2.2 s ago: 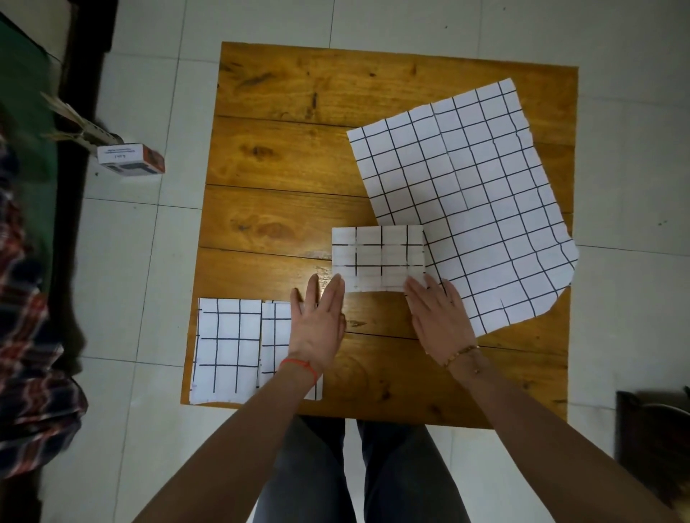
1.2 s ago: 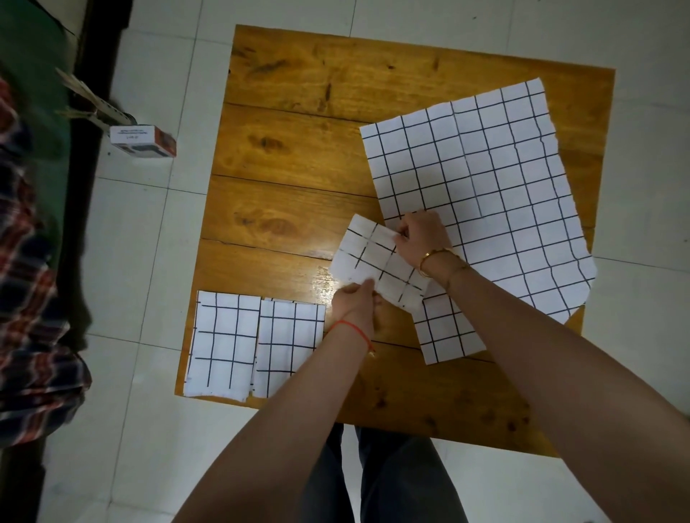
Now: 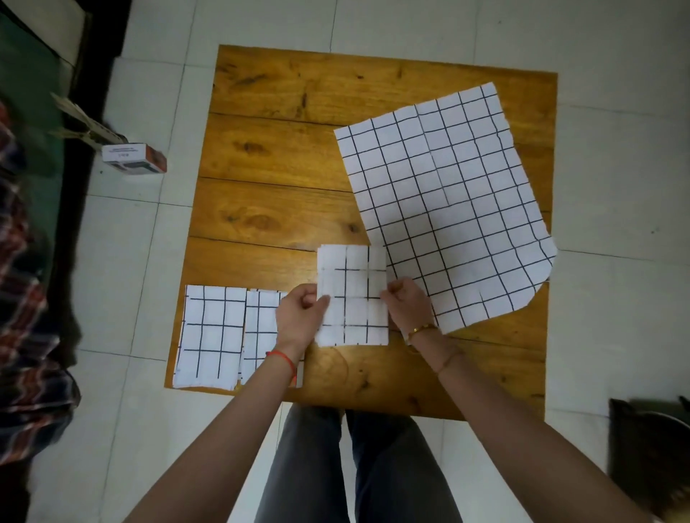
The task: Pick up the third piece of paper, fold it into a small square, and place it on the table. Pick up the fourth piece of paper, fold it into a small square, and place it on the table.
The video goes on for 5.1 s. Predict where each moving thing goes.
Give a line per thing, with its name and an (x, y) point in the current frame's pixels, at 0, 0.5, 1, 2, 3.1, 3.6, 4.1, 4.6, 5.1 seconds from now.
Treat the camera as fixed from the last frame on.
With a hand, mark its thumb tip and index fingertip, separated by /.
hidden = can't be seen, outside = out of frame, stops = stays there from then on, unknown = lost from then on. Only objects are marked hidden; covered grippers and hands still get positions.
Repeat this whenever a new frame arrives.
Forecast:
folded white paper with faint grid: (353, 294) (342, 344) (343, 347) stops
white paper with bold black grid: (445, 210) (445, 210) (445, 210) (435, 174) (416, 158) (425, 118) (408, 45) (430, 38) (381, 212)
left hand: (326, 296)/(324, 292) (314, 351)/(311, 341) (339, 336)/(345, 318) (396, 290)/(399, 265) (371, 192)/(375, 194) outside unknown
right hand: (382, 291)/(385, 289) (369, 340)/(374, 346) (436, 329)/(439, 315) (492, 293)/(493, 274) (519, 215)/(516, 209) (689, 51)/(679, 55) unknown

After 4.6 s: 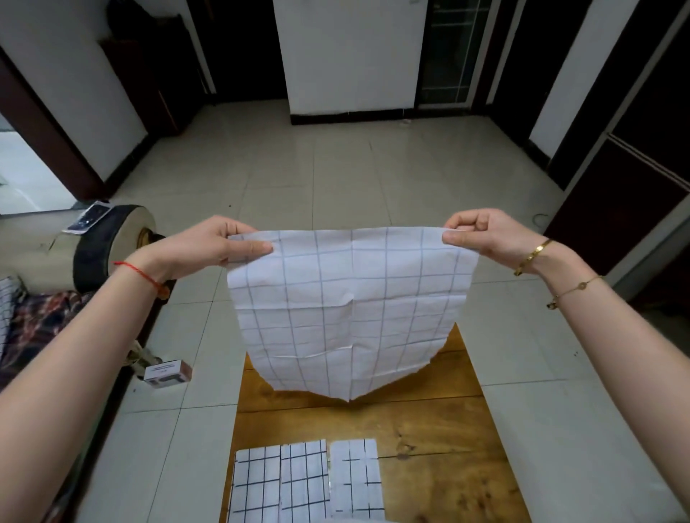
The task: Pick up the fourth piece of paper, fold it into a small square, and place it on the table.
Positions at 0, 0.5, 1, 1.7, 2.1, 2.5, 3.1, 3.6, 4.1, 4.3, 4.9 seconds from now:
white paper with bold black grid: (351, 313) (353, 349) (347, 351) (349, 361) (353, 375) stops
left hand: (270, 247)/(277, 256) (294, 269)/(296, 271) (294, 291)/(299, 291) (299, 362)/(307, 359) (307, 421)/(319, 404) (299, 372)/(300, 378) (291, 353)/(293, 356) (307, 360)/(300, 343) (310, 364)/(303, 344) (310, 364)/(302, 344) (305, 381)/(288, 386)
right hand: (440, 241)/(443, 242) (416, 264)/(417, 262) (407, 285)/(400, 283) (408, 348)/(401, 346) (410, 388)/(400, 380) (401, 353)/(397, 351) (383, 350)/(384, 336) (336, 350)/(335, 335) (343, 350)/(342, 337) (379, 343)/(383, 330) (355, 376)/(351, 354)

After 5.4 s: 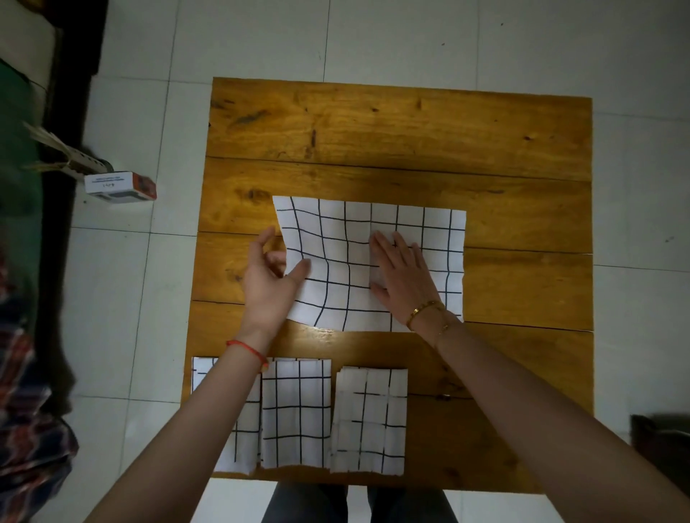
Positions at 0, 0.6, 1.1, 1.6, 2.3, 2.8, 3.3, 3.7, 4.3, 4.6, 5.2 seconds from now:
white paper with bold black grid: (372, 266) (400, 266) (400, 273) (400, 271) (400, 271) (400, 271) (400, 271) (401, 271) (399, 288) (399, 292) (397, 286)
left hand: (306, 261)/(277, 232) (425, 287)/(406, 238) (360, 281)/(362, 233) (367, 252)/(362, 209) (359, 274)/(358, 237) (345, 353)/(343, 325) (357, 275)/(348, 268) (354, 271)/(341, 258) (343, 267)/(342, 263) (356, 269)/(350, 260) (354, 297)/(351, 255)
right hand: (373, 281)/(375, 237) (432, 283)/(440, 250) (419, 263)/(423, 234) (386, 244)/(387, 214) (392, 255)/(391, 227) (394, 258)/(393, 226) (446, 271)/(455, 273) (439, 267)/(449, 266) (455, 275)/(453, 276) (452, 257)/(452, 256) (371, 286)/(365, 254)

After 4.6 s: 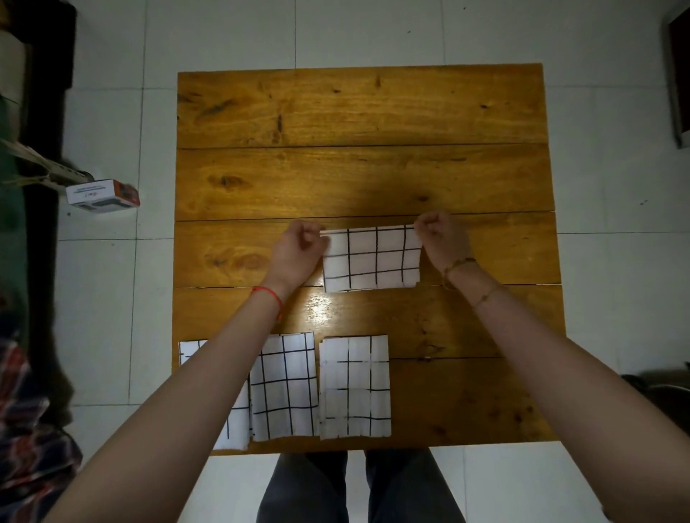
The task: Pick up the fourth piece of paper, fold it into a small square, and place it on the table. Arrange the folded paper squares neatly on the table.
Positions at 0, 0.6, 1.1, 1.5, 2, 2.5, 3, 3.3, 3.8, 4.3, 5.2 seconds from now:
white paper with bold black grid: (371, 259) (369, 255) (369, 255) (369, 255) (369, 255) (368, 256) (363, 255) (360, 260) (395, 349) (491, 471) (440, 408)
left hand: (327, 239)/(322, 232) (330, 270)/(323, 229) (328, 276)/(325, 237) (316, 327)/(322, 286) (326, 314)/(322, 282) (337, 282)/(323, 280) (322, 257)/(302, 249) (322, 266)/(309, 252) (339, 387)/(321, 315) outside/(435, 443) (422, 427)/(405, 384)
right hand: (417, 220)/(419, 221) (344, 257)/(337, 226) (394, 263)/(395, 234) (363, 319)/(353, 287) (414, 281)/(410, 270) (385, 239)/(378, 219) (385, 240)/(389, 238) (402, 246)/(402, 244) (462, 339)/(455, 324) (551, 465)/(537, 443) (469, 409)/(469, 413)

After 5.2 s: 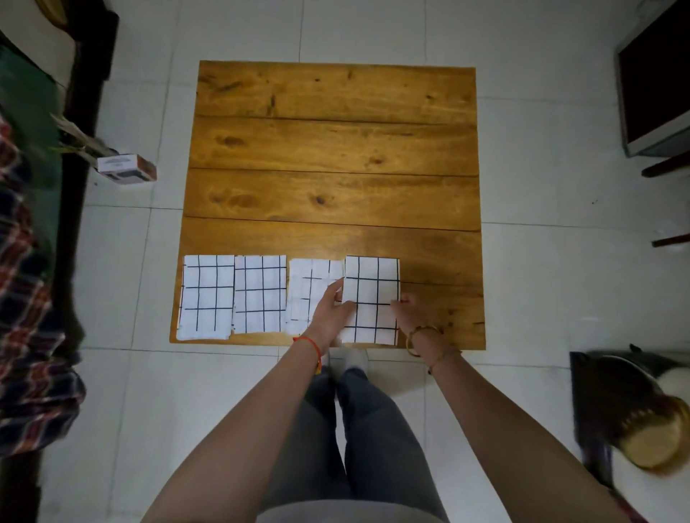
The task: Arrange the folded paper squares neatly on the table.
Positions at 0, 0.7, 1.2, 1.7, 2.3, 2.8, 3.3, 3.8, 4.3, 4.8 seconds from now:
left hand: (352, 303)/(345, 279) (341, 317)/(338, 290) (342, 334)/(338, 299) (308, 329)/(302, 296) (284, 330)/(282, 297) (228, 321)/(223, 289) (206, 321)/(203, 291) (184, 325)/(179, 295) (182, 326)/(178, 296) (187, 324)/(184, 292)
right hand: (393, 302)/(392, 305) (394, 312)/(403, 296) (386, 326)/(395, 304) (366, 323)/(372, 298) (335, 325)/(341, 300) (276, 315)/(285, 288) (251, 315)/(257, 291) (224, 318)/(228, 293) (265, 319)/(276, 296) (290, 313)/(303, 290)

